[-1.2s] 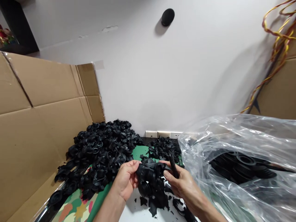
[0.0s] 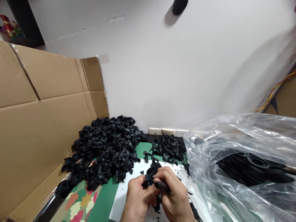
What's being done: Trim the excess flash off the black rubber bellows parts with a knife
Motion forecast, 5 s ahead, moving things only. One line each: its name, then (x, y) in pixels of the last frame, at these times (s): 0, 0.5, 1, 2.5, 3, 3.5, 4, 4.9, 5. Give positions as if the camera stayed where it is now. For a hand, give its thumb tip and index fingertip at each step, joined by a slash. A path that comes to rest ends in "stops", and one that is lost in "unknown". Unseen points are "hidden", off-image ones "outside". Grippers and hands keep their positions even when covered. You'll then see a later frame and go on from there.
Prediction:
black-handled trimming knife: (161, 186) (156, 177) (158, 180) (161, 178) (155, 182) (203, 165) (191, 177) (200, 163) (191, 168)
black rubber bellows sheet with ragged flash: (153, 180) (151, 181) (153, 184) (155, 182) (150, 178) (162, 192) (167, 200) (173, 196) (172, 196)
left hand: (160, 184)/(158, 184) (160, 185)/(155, 187) (157, 185)/(149, 189) (154, 174)/(156, 183) (158, 177)/(154, 181) (147, 174)/(147, 182) (152, 175)/(155, 182) (149, 175)/(152, 184) (150, 175)/(153, 183)
right hand: (158, 178)/(157, 186) (157, 181)/(156, 180) (157, 182)/(155, 187) (158, 177)/(162, 186) (157, 175)/(160, 180) (185, 159)/(176, 172) (168, 179)/(165, 179) (176, 163)/(176, 171) (172, 169)/(173, 179)

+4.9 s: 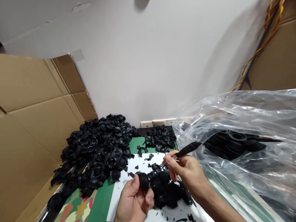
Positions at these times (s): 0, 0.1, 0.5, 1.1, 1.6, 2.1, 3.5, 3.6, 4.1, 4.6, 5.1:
black-handled trimming knife: (185, 151) (177, 158) (171, 162) (168, 163) (161, 162) (164, 163) (172, 169) (173, 171) (185, 154) (172, 170) (170, 169)
black rubber bellows sheet with ragged flash: (164, 188) (162, 190) (161, 189) (158, 184) (160, 194) (160, 197) (162, 201) (161, 202) (160, 191) (160, 203) (161, 202)
black rubber bellows part: hidden hidden hidden hidden (148, 182) (147, 188) (146, 179) (145, 179) (138, 183) (143, 182) (144, 183)
left hand: (139, 173)/(144, 182) (140, 173)/(144, 180) (145, 174)/(150, 179) (141, 180)/(139, 175) (154, 188)/(154, 177) (146, 186)/(150, 179) (148, 184)/(147, 175) (149, 184)/(147, 175) (142, 186)/(141, 180) (149, 190)/(142, 181) (151, 191)/(145, 180)
right hand: (164, 156)/(166, 163) (159, 164)/(163, 172) (154, 170)/(155, 175) (157, 171)/(163, 179) (158, 173)/(159, 182) (152, 171)/(155, 180) (154, 176)/(152, 179) (153, 179)/(152, 184) (167, 156)/(166, 159) (151, 178)/(150, 181) (152, 174)/(151, 182)

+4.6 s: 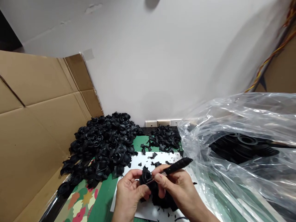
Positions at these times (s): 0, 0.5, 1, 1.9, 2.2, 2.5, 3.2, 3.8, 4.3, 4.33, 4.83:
black-handled trimming knife: (175, 167) (173, 166) (180, 168) (181, 162) (181, 163) (150, 181) (172, 191) (169, 169) (158, 184) (158, 184) (166, 172)
black rubber bellows sheet with ragged flash: (162, 197) (163, 195) (165, 188) (164, 192) (165, 190) (159, 195) (152, 191) (154, 194) (153, 196) (153, 196) (156, 194)
black rubber bellows part: (146, 177) (147, 177) (153, 188) (146, 180) (147, 180) (149, 186) (135, 172) (138, 177) (144, 183) (144, 183) (145, 181)
left hand: (151, 184)/(145, 176) (153, 185)/(148, 175) (162, 195)/(156, 183) (148, 183)/(145, 172) (148, 182)/(146, 173) (155, 180)/(152, 178) (134, 164)/(136, 165) (139, 174)/(138, 167) (148, 185)/(150, 186) (147, 184)/(151, 186) (147, 184)/(148, 183)
right hand: (154, 172)/(153, 176) (155, 169)/(153, 177) (165, 164)/(161, 167) (162, 165)/(162, 170) (163, 168)/(163, 175) (158, 180)/(154, 182) (170, 187)/(173, 199) (158, 175)/(156, 176) (160, 183)/(159, 193) (161, 183)/(160, 194) (151, 173)/(158, 183)

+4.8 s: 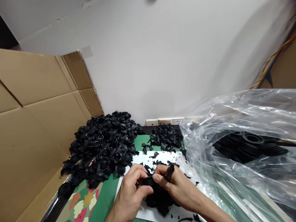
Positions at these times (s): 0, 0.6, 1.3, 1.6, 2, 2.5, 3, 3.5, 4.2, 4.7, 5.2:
black-handled trimming knife: (169, 173) (160, 173) (158, 190) (174, 174) (173, 149) (161, 173) (165, 183) (177, 165) (169, 184) (157, 203) (169, 183)
black rubber bellows sheet with ragged flash: (160, 197) (155, 198) (143, 187) (148, 189) (167, 175) (155, 171) stops
black rubber bellows part: (148, 181) (144, 181) (128, 192) (109, 177) (122, 179) (142, 182) (141, 182) (140, 183) (142, 186) (145, 188) (144, 185)
left hand: (149, 185)/(150, 184) (148, 182)/(149, 185) (134, 188)/(134, 198) (105, 171)/(109, 171) (121, 177)/(127, 179) (138, 177)/(147, 174) (142, 185)/(142, 172) (137, 183)/(142, 173) (141, 187)/(143, 180) (143, 184)/(143, 193) (140, 182)/(142, 193)
right hand: (153, 174)/(161, 184) (147, 175)/(160, 188) (145, 188)/(155, 199) (162, 168)/(173, 181) (162, 151)/(166, 155) (146, 176)/(150, 191) (146, 183)/(147, 196) (161, 165)/(163, 169) (154, 184)/(151, 196) (150, 202)/(144, 201) (152, 182)/(151, 194)

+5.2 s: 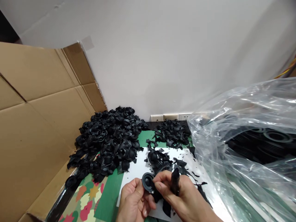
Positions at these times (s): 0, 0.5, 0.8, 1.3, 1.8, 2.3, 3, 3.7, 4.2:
black-handled trimming knife: (175, 181) (164, 183) (159, 194) (181, 171) (169, 186) (163, 190) (175, 177) (182, 169) (183, 170)
black rubber bellows part: (148, 182) (152, 184) (153, 187) (150, 182) (150, 183) (152, 186) (153, 185) (147, 182) (148, 183)
left hand: (144, 179)/(146, 190) (148, 180)/(153, 184) (154, 184)/(154, 186) (146, 177)/(149, 189) (145, 178)/(148, 190) (150, 182)/(152, 180) (148, 180)/(151, 189) (144, 179)/(144, 188) (145, 181)/(143, 184)
right hand: (156, 180)/(156, 191) (157, 181)/(157, 193) (162, 192)/(159, 193) (166, 174)/(166, 180) (156, 183)/(153, 193) (160, 188)/(157, 191) (161, 182)/(164, 187) (162, 170)/(165, 176) (162, 166)/(164, 176)

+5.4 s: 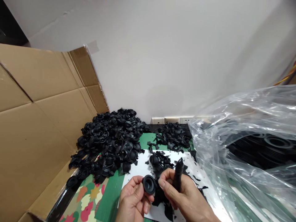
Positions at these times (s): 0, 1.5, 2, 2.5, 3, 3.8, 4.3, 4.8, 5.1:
black-handled trimming knife: (178, 176) (173, 181) (173, 180) (172, 180) (186, 173) (179, 182) (184, 192) (192, 175) (182, 185)
black rubber bellows part: (149, 185) (150, 187) (149, 189) (149, 188) (147, 188) (147, 191) (151, 194) (150, 197) (151, 196)
left hand: (145, 183)/(144, 182) (154, 193)/(149, 179) (152, 188)/(149, 184) (152, 193)/(150, 184) (149, 193)/(148, 185) (154, 198)/(153, 190) (157, 199)/(154, 192) (153, 204)/(152, 195) (157, 203)/(155, 195)
right hand: (159, 177)/(162, 187) (157, 184)/(160, 196) (156, 183)/(159, 195) (156, 184)/(160, 196) (169, 171)/(163, 175) (161, 185)/(159, 184) (158, 197)/(158, 201) (169, 178)/(168, 177) (164, 192)/(161, 189)

